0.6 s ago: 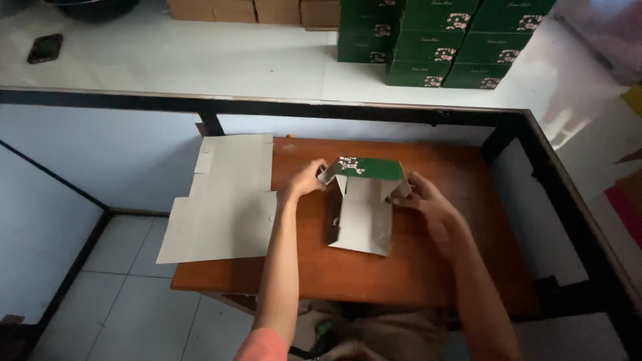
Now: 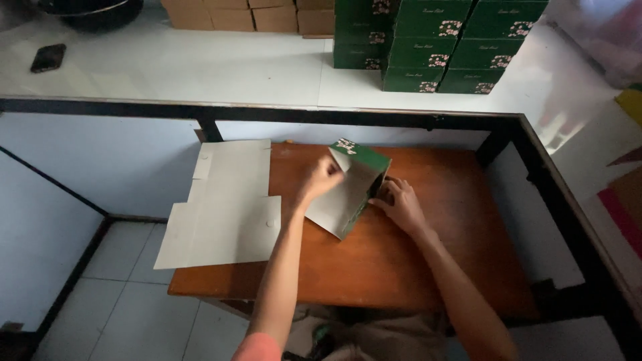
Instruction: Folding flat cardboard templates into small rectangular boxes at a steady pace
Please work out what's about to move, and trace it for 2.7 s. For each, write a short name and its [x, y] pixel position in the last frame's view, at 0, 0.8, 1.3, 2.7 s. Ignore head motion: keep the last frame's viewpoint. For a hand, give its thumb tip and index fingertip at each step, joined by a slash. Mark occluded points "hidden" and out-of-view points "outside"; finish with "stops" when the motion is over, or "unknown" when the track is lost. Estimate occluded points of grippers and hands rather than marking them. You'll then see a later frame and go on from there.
left hand: [344, 176]/[339, 176] [377, 189]/[374, 179] [380, 189]/[375, 179] [387, 197]/[382, 194]
right hand: [367, 202]/[381, 192] [389, 186]/[384, 184] [383, 188]/[380, 185] [381, 186]/[407, 156]

